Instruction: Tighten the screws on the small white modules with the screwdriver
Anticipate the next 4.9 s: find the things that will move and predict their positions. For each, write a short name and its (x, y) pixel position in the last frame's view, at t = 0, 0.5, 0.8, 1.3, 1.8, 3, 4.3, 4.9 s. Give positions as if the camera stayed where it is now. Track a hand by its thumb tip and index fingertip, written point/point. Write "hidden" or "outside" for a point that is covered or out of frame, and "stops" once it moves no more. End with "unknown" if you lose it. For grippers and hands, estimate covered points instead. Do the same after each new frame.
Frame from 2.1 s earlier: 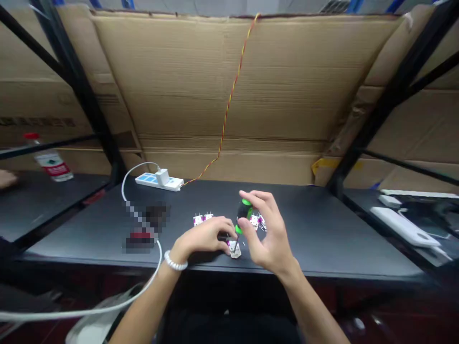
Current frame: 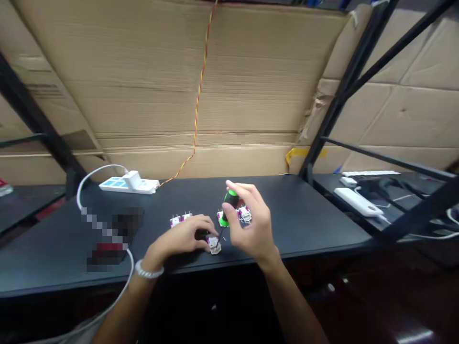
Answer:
green and black screwdriver: (227, 211) (237, 210) (238, 209) (263, 202) (274, 203) stops
white and purple module: (214, 245) (214, 245) (214, 245) (215, 244) (219, 247) hidden hidden (211, 222)
left hand: (214, 251)/(217, 241) (218, 255)/(222, 243) (219, 261)/(229, 247) (220, 254)/(226, 245) (220, 255)/(235, 244) (224, 250)/(238, 253) (212, 232)/(218, 233) (216, 229)/(216, 228)
right hand: (228, 204)/(224, 184) (233, 200)/(236, 187) (234, 199)/(237, 187) (259, 195)/(267, 182) (269, 194)/(278, 182) (268, 195)/(275, 182) (268, 195)/(272, 183) (265, 196)/(271, 183)

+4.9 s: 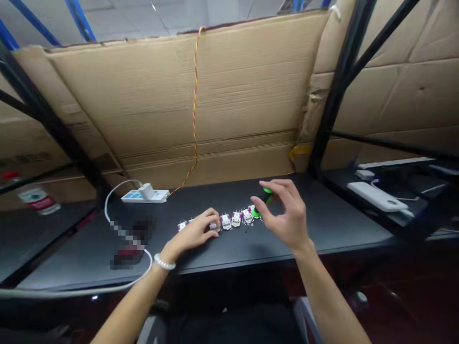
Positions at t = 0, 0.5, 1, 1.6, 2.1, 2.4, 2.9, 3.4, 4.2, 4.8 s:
green and black screwdriver: (260, 205) (261, 205) (262, 204) (244, 214) (241, 217) (240, 218) (229, 222) (231, 223) stops
white and purple module: hidden (193, 225) (199, 245) (228, 251) stops
left hand: (219, 232)/(219, 231) (207, 229)/(210, 216) (199, 248)/(205, 238) (229, 258)/(233, 242) stops
right hand: (255, 197)/(258, 185) (255, 197)/(259, 185) (257, 200)/(263, 181) (244, 210)/(243, 192) (239, 214)/(239, 196) (237, 217)/(237, 198) (235, 218)/(223, 201) (229, 220)/(226, 204) (230, 216)/(226, 199) (231, 217)/(228, 201)

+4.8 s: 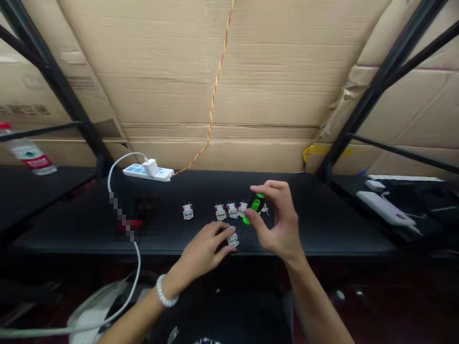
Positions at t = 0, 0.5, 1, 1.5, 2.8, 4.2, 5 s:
right hand: (251, 206)/(249, 189) (253, 206)/(244, 184) (246, 209)/(247, 188) (253, 204)/(247, 186) (247, 207)/(247, 189) (249, 206)/(250, 183) (251, 205)/(251, 178)

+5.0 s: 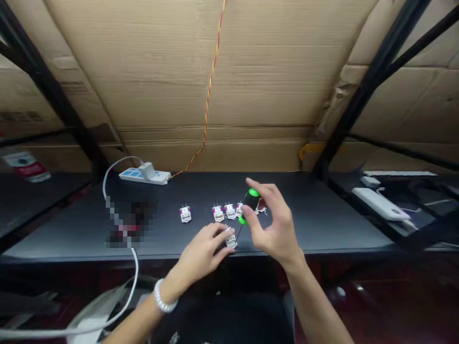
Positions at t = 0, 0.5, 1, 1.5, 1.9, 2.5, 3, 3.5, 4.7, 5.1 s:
green and black screwdriver: (248, 208) (247, 209) (252, 210) (253, 204) (249, 212) (260, 210) (262, 208) (260, 208) (278, 204) (282, 197)
left hand: (231, 249)/(235, 232) (231, 248)/(236, 233) (231, 248)/(235, 233) (231, 248)/(235, 234) (231, 248)/(236, 233) (231, 248)/(235, 234) (230, 247)/(235, 233) (231, 247)/(237, 234) (238, 229)/(241, 234) (225, 241)/(236, 235)
right hand: (247, 206)/(245, 180) (251, 211)/(243, 182) (257, 208)/(248, 183) (254, 204)/(254, 174) (246, 214)/(242, 191) (265, 212)/(259, 192) (267, 211)/(263, 190) (264, 211)/(260, 190) (282, 206)/(281, 185) (284, 200)/(288, 178)

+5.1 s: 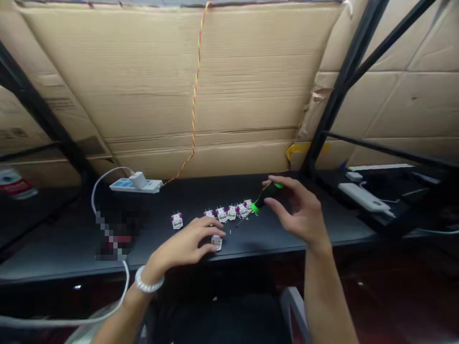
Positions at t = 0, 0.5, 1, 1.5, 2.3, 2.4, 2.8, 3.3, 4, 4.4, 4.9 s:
green and black screwdriver: (263, 198) (235, 213) (230, 216) (229, 214) (227, 214) (227, 214) (221, 217) stops
right hand: (266, 201)/(267, 179) (233, 210)/(231, 192) (226, 212)/(226, 195) (228, 210)/(225, 193) (231, 212)/(223, 191) (231, 213)/(224, 191) (226, 215)/(214, 196) (221, 216)/(215, 200) (225, 218)/(216, 191) (229, 217)/(224, 189) (227, 218)/(219, 191)

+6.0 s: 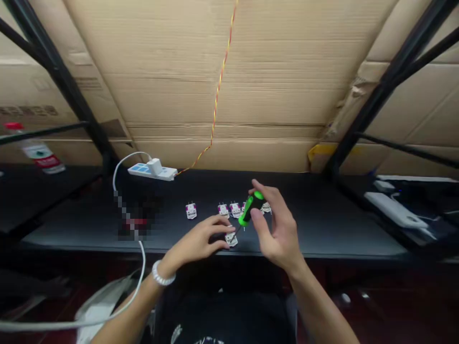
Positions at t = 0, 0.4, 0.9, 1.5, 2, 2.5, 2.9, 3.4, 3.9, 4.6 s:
right hand: (254, 211)/(250, 182) (255, 211)/(252, 180) (254, 210)/(255, 177) (245, 211)/(247, 186) (250, 211)/(250, 180) (256, 210)/(251, 180) (255, 211)/(249, 182) (245, 212)/(248, 186) (249, 210)/(249, 183) (243, 215)/(249, 183)

